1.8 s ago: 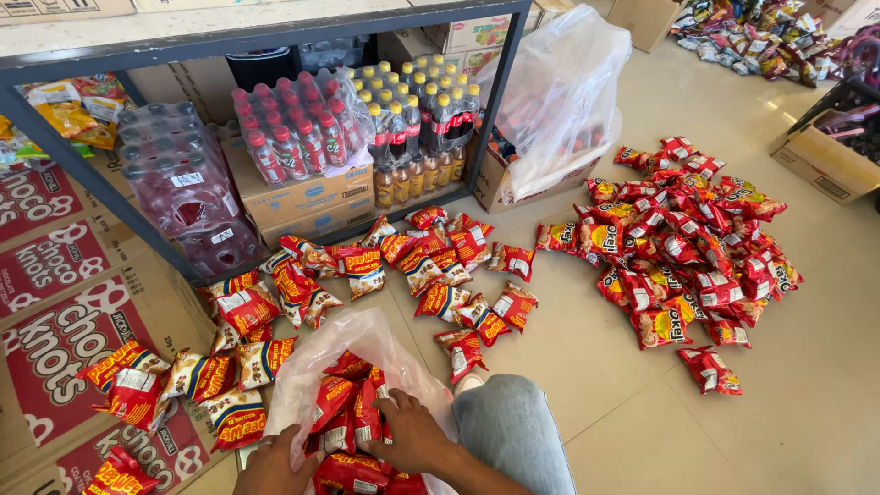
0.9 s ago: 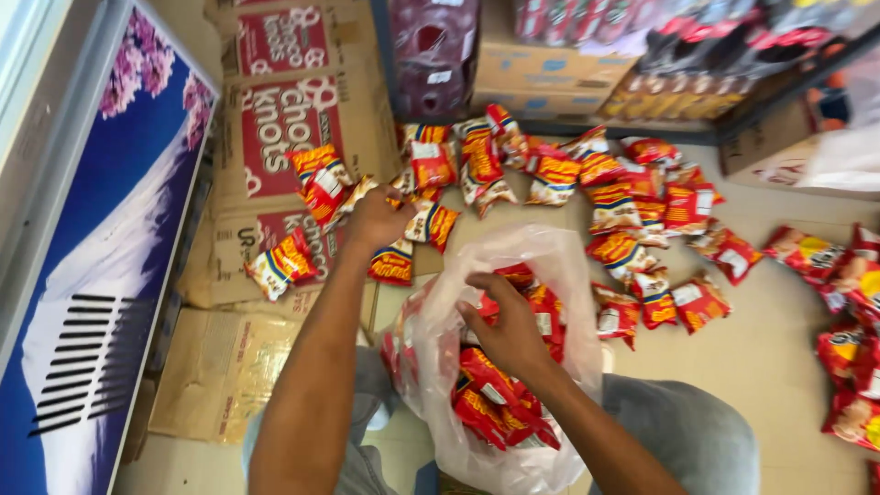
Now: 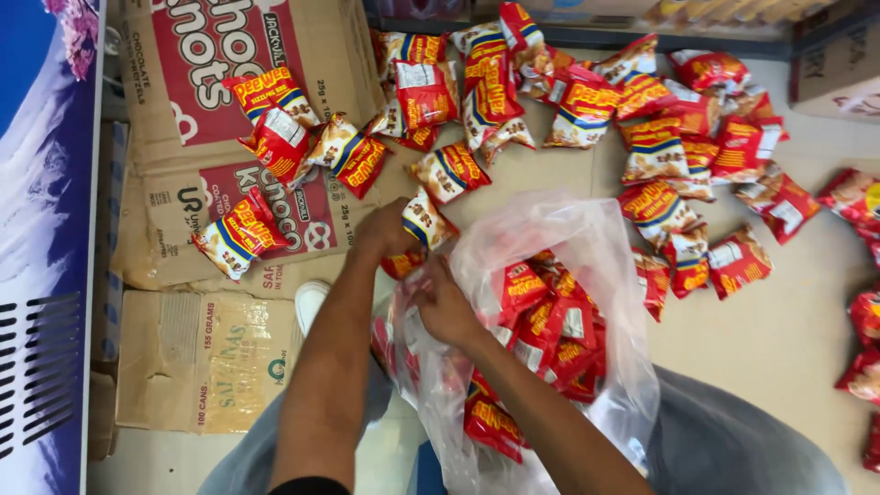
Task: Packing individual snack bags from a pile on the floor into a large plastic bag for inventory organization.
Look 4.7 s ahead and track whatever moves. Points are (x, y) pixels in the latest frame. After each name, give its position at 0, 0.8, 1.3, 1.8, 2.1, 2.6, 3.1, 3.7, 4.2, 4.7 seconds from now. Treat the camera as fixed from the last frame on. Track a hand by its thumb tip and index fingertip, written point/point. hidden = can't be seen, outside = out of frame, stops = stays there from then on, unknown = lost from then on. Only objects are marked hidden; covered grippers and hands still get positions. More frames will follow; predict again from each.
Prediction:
large translucent plastic bag: (529, 344) outside outside outside outside outside (491, 361) (497, 392) (483, 347) (486, 370)
red PeeWee snack bag: (418, 234) (485, 387) (491, 354) (483, 374) (481, 382) (505, 354) (554, 306) (518, 323) (524, 305) (519, 297)
left hand: (420, 250)/(408, 209) outside/(465, 413) (432, 357)/(436, 347) (426, 356)/(429, 349) (433, 370)/(433, 353) (480, 402)/(481, 382) (412, 340)/(367, 312) (482, 382)/(424, 326) (500, 321)/(512, 277) (500, 326)/(522, 292)
right hand: (418, 292)/(429, 253) (528, 386)/(527, 352) (557, 362)/(559, 361) (550, 363)/(538, 358) (551, 364)/(534, 359) (580, 348)/(561, 336) (578, 344)/(590, 326) (567, 361)/(559, 338) (561, 291)/(572, 289) (603, 297)/(610, 293)

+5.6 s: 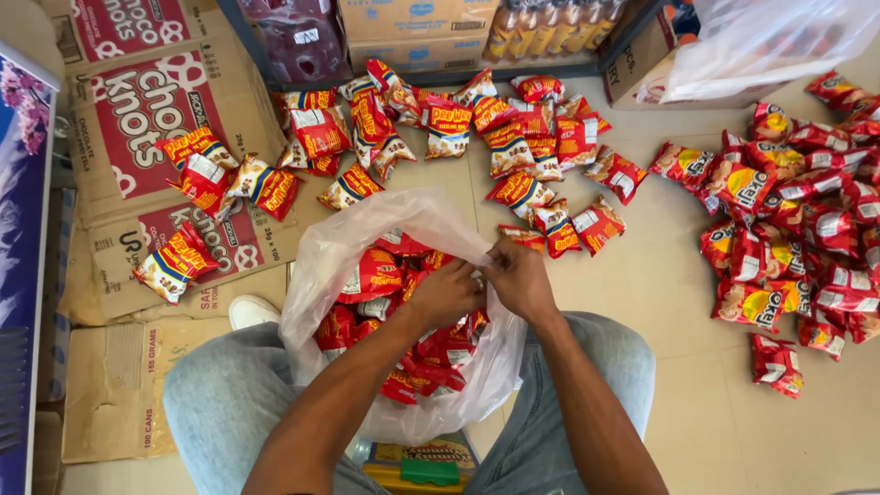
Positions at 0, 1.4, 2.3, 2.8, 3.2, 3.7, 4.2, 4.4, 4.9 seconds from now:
large translucent plastic bag: (406, 316) (418, 309) (450, 314) (473, 276) (479, 272) (458, 294) stops
red PeeWee snack bag: (265, 186) (265, 186) (265, 186) (265, 186) (325, 228) (400, 184) (517, 288) (497, 303) (505, 290)
left hand: (471, 304)/(474, 299) (329, 256)/(311, 251) (277, 183)/(240, 168) (261, 204)/(233, 158) (322, 246)/(308, 221) (375, 234)/(363, 163) (452, 283)/(460, 277) (443, 283)/(451, 278) (455, 276)/(456, 276)
right hand: (484, 268)/(490, 263) (524, 259)/(531, 260) (447, 258)/(477, 205) (361, 260)/(357, 240) (355, 259)/(350, 236) (410, 207)/(406, 195) (594, 310)/(558, 282) (545, 297)/(529, 288) (555, 282)/(538, 279)

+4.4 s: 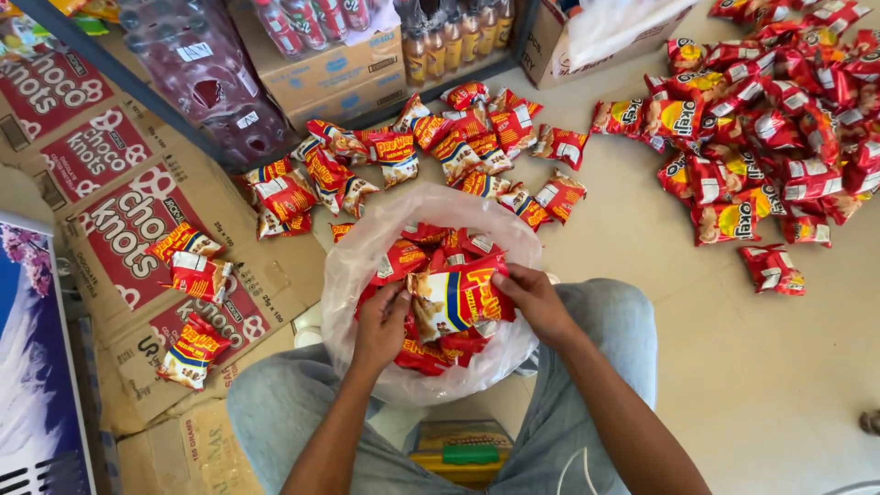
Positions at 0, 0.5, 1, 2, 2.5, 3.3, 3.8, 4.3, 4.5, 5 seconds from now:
large translucent plastic bag: (430, 298) (430, 298) (430, 298) (430, 298) (430, 298) (430, 298) (414, 298) (434, 299) (441, 303) (451, 327)
red PeeWee snack bag: (459, 297) (463, 284) (461, 280) (467, 278) (447, 274) (433, 279) (497, 237) (436, 259) (426, 260) hidden
left hand: (406, 296)/(413, 289) (414, 286)/(417, 286) (407, 284)/(415, 293) (416, 288)/(415, 304) (393, 284)/(395, 285) (381, 279)/(391, 289) (381, 283)/(373, 282) (368, 281)/(324, 240) (349, 262)/(333, 261) (381, 295)/(366, 285)
right hand: (498, 278)/(485, 275) (503, 262)/(490, 265) (506, 262)/(493, 262) (512, 259)/(506, 258) (485, 272)/(479, 270) (469, 286)/(469, 283) (500, 261)/(525, 245) (468, 274)/(454, 247) (459, 276)/(432, 250) (392, 309)/(381, 288)

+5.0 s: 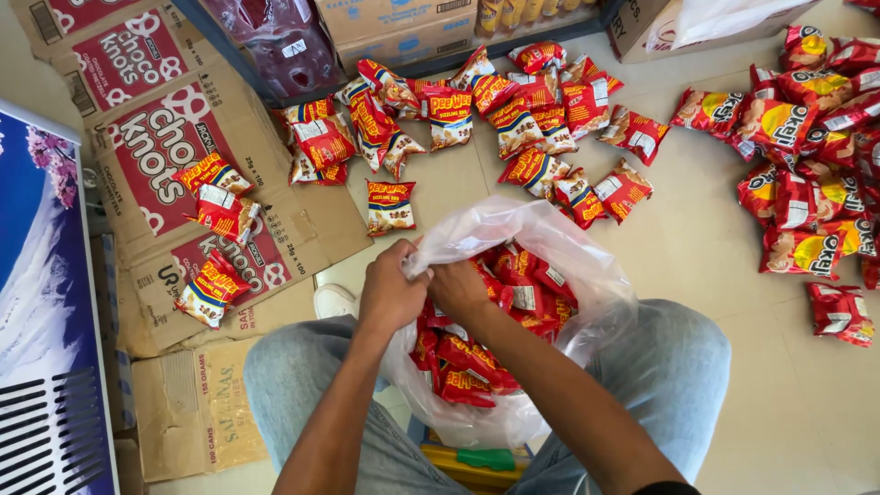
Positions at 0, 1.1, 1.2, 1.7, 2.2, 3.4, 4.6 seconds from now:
large translucent plastic bag: (502, 323) (496, 322) (492, 317) (434, 297) (438, 228) (473, 265) (473, 265)
red PeeWee snack bag: (390, 206) (390, 206) (390, 206) (390, 206) (390, 206) (478, 233) (493, 251)
left hand: (429, 274)/(414, 259) (419, 276)/(405, 258) (412, 272)/(399, 250) (393, 318)/(387, 255) (375, 224)/(365, 192) (452, 235)/(408, 169) (487, 264)/(477, 237)
right hand: (431, 283)/(421, 259) (427, 303)/(417, 277) (449, 284)/(437, 262) (430, 267)/(432, 247) (408, 237)/(404, 214) (512, 248)/(505, 217) (544, 258)/(536, 255)

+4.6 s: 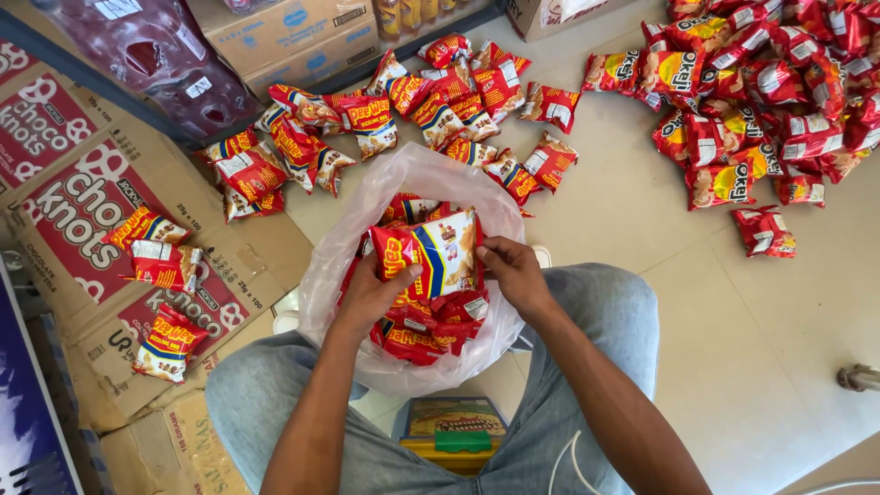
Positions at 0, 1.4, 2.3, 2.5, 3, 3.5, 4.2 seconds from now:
large translucent plastic bag: (413, 271) (413, 271) (413, 271) (400, 273) (393, 271) (401, 279) (400, 293)
red PeeWee snack bag: (426, 256) (399, 246) (435, 269) (397, 243) (399, 235) (426, 280) (435, 236)
left hand: (420, 270)/(409, 246) (392, 250)/(388, 237) (409, 263)/(411, 250) (393, 254)/(389, 241) (380, 267)/(373, 216) (412, 311)/(436, 282) (426, 257)/(451, 234)

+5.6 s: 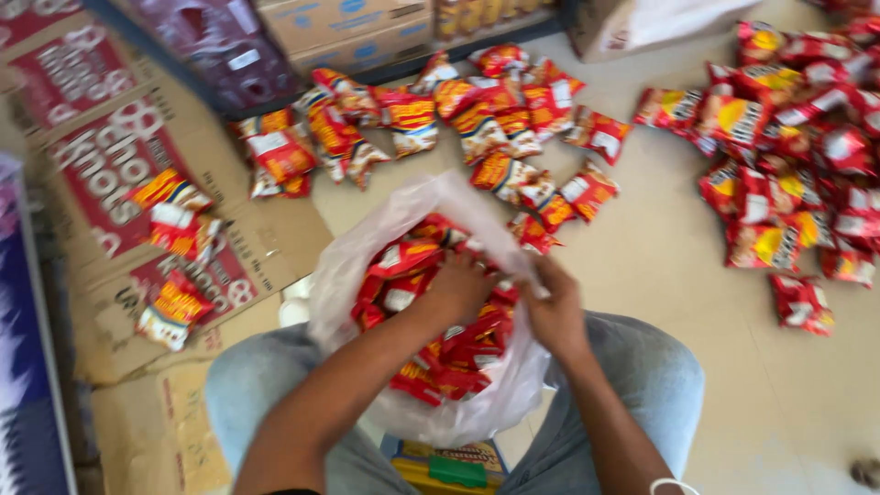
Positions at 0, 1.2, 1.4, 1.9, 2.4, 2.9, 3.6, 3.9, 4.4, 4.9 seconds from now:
large translucent plastic bag: (433, 309) (462, 291) stops
red PeeWee snack bag: (175, 309) (263, 324) (265, 305) (384, 279) (492, 311) (492, 293) (461, 253) (495, 281) (501, 291) (506, 309)
left hand: (474, 309)/(499, 281) (281, 322)/(237, 304) (275, 298)/(250, 291) (398, 267)/(369, 212) (478, 295)/(454, 242) (444, 255)/(441, 274) (423, 245)/(423, 247) (446, 263)/(451, 262) (447, 271)/(458, 266) (460, 281)/(463, 272)
right hand: (521, 283)/(529, 259) (375, 340)/(367, 317) (375, 369)/(363, 347) (446, 361)/(441, 310) (507, 329)/(501, 298) (523, 286)/(520, 278) (572, 266)/(568, 271) (546, 273)/(536, 259) (547, 273)/(532, 269) (552, 276)/(544, 275)

